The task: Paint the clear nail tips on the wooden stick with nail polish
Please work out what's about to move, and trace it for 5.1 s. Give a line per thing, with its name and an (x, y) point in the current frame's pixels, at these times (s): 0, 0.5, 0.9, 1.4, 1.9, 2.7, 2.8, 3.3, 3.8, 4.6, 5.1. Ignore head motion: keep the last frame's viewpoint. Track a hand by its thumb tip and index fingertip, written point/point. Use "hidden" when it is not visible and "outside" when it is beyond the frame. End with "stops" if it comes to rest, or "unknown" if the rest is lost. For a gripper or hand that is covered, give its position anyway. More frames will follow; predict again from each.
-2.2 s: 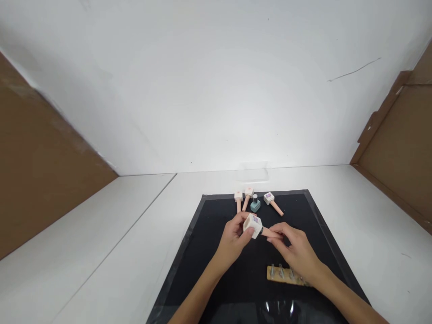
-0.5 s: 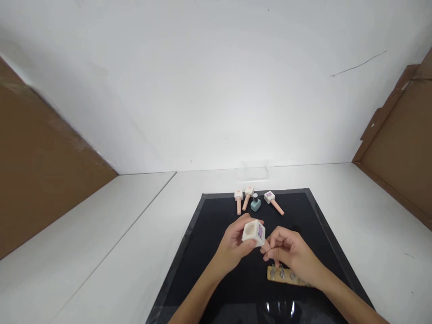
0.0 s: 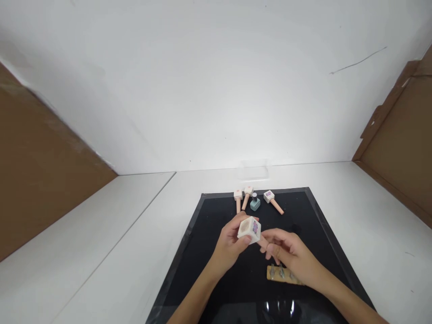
white square nail polish bottle with purple label: (250, 229) (254, 232) (253, 232) (254, 236) (256, 243) (256, 225) (254, 225) (245, 222) (253, 224) (261, 235) (259, 245)
pink nail polish cap with brush: (265, 244) (272, 245) (269, 242) (270, 245) (273, 248) (280, 225) (280, 225) (288, 216) (301, 222) (302, 225) (298, 217)
left hand: (252, 235)/(259, 223) (256, 236)/(262, 224) (257, 239)/(264, 226) (255, 246)/(265, 229) (257, 261)/(266, 236) (261, 230)/(256, 230) (261, 230)/(256, 230) (246, 222)/(249, 222) (260, 228)/(253, 225) (263, 241)/(262, 236) (252, 255)/(260, 238)
right hand: (261, 246)/(261, 246) (264, 247)/(267, 244) (264, 240)/(267, 246) (270, 235)/(267, 260) (272, 240)/(272, 261) (282, 226)/(275, 226) (283, 225)/(276, 221) (297, 218)/(289, 218) (309, 224)/(307, 230) (306, 228)/(307, 237) (303, 219)/(305, 227)

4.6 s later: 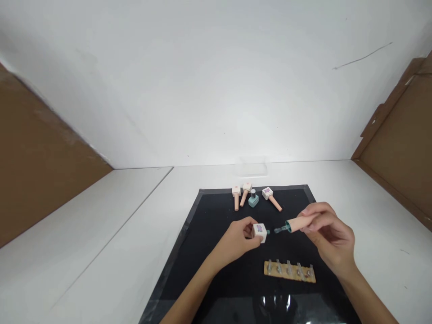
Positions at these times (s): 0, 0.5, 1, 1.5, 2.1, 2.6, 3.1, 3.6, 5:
white square nail polish bottle with purple label: (259, 232) (257, 242) (256, 233) stops
pink nail polish cap with brush: (302, 222) (298, 214) (307, 206) (301, 198) (281, 211) (304, 206) (294, 243) (297, 236) (294, 250)
wooden stick with five clear nail tips: (290, 271) (290, 271) (291, 276) (286, 247) (274, 240) (262, 248) (267, 257) stops
left hand: (262, 238)/(260, 233) (250, 252)/(258, 235) (263, 286)/(269, 271) (260, 257)/(261, 245) (272, 246)/(260, 234) (270, 249)/(259, 245) (269, 267)/(269, 262) (267, 268)/(268, 262) (267, 270)/(269, 266)
right hand: (306, 225)/(307, 235) (303, 217)/(305, 224) (309, 210)/(312, 202) (305, 194)/(300, 196) (286, 207)/(283, 209) (302, 205)/(298, 205) (284, 241)/(293, 256) (286, 233)/(294, 252) (281, 247)/(297, 264)

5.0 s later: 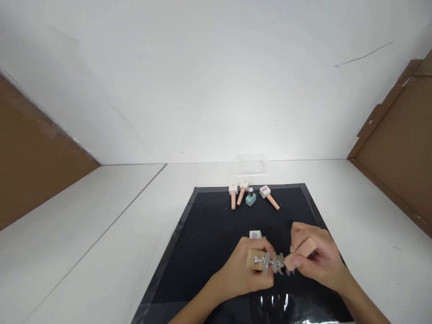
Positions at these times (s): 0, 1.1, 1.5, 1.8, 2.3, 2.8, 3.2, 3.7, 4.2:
pink nail polish cap with brush: (300, 254) (308, 238) (301, 245) (302, 246) (296, 250) (289, 249) (303, 251) (308, 244) (301, 244)
left hand: (268, 274)/(271, 269) (275, 278)/(267, 265) (270, 265)/(265, 258) (272, 262)/(266, 257) (276, 258)/(267, 256) (280, 269)/(268, 256) (278, 267)/(265, 257) (278, 270)/(267, 260) (268, 274)/(270, 265)
right hand: (288, 251)/(303, 268) (313, 241)/(302, 240) (306, 248)/(298, 251) (304, 248)/(302, 259) (290, 250)/(290, 263) (288, 248)/(288, 261) (305, 250)/(300, 260) (300, 243)/(299, 259) (292, 241)/(296, 258)

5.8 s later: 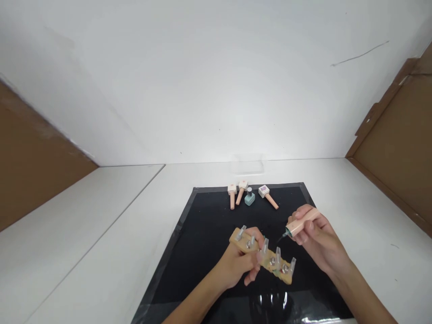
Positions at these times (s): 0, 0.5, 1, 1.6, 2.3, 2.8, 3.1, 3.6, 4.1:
pink nail polish cap with brush: (302, 222) (306, 230) (292, 241) (295, 235) (308, 234) (284, 229) (280, 230) (281, 229) (277, 227)
wooden stick with five clear nail tips: (263, 256) (263, 257) (266, 259) (266, 258) (257, 244) stops
left hand: (267, 255)/(259, 251) (267, 254)/(259, 253) (271, 259)/(261, 254) (274, 264)/(262, 255) (264, 247)/(255, 244) (262, 245)/(253, 243) (262, 245)/(254, 243) (258, 246)/(254, 245) (258, 248)/(255, 246)
right hand: (308, 221)/(299, 223) (312, 229)/(303, 235) (288, 243)/(284, 250) (291, 236)/(288, 247) (301, 218)/(298, 248) (273, 217)/(288, 241) (264, 220)/(278, 240) (264, 219)/(272, 235) (260, 223)/(274, 238)

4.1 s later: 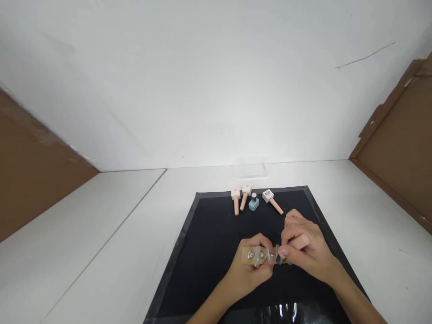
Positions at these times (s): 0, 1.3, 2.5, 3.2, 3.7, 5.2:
pink nail polish cap with brush: (294, 246) (303, 231) (301, 235) (294, 247) (297, 247) (296, 237)
wooden stick with five clear nail tips: (268, 257) (270, 258) (272, 260) (271, 261) (270, 257) (268, 266)
right hand: (276, 242)/(290, 256) (297, 229)/(296, 244) (289, 235)/(298, 251) (283, 245)/(301, 260) (284, 247)/(303, 264) (287, 239)/(284, 254)

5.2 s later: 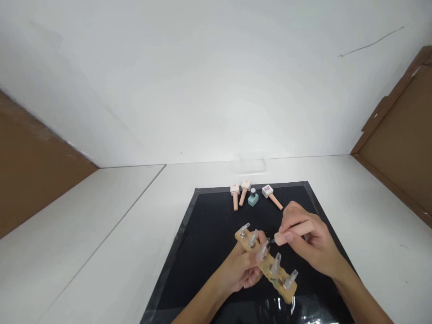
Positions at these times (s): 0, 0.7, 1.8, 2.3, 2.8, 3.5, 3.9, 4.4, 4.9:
pink nail polish cap with brush: (294, 232) (293, 234) (295, 247) (295, 245) (317, 223) (297, 243) (292, 242) (293, 242) (293, 248)
wooden stick with five clear nail tips: (265, 262) (265, 262) (265, 274) (270, 281) (262, 259) (269, 258) (270, 260) stops
left hand: (263, 253)/(260, 252) (263, 255)/(259, 254) (266, 274)/(262, 267) (272, 296)/(263, 277) (269, 263)/(261, 261) (275, 265)/(261, 259) (276, 271)/(262, 260) (276, 271)/(262, 261) (271, 271)/(263, 262)
right hand: (283, 235)/(280, 251) (279, 234)/(281, 249) (284, 241)/(287, 254) (283, 240)/(290, 263) (319, 221)/(309, 237) (297, 239)/(294, 252) (284, 238)/(291, 254) (286, 239)/(294, 255) (283, 244)/(297, 258)

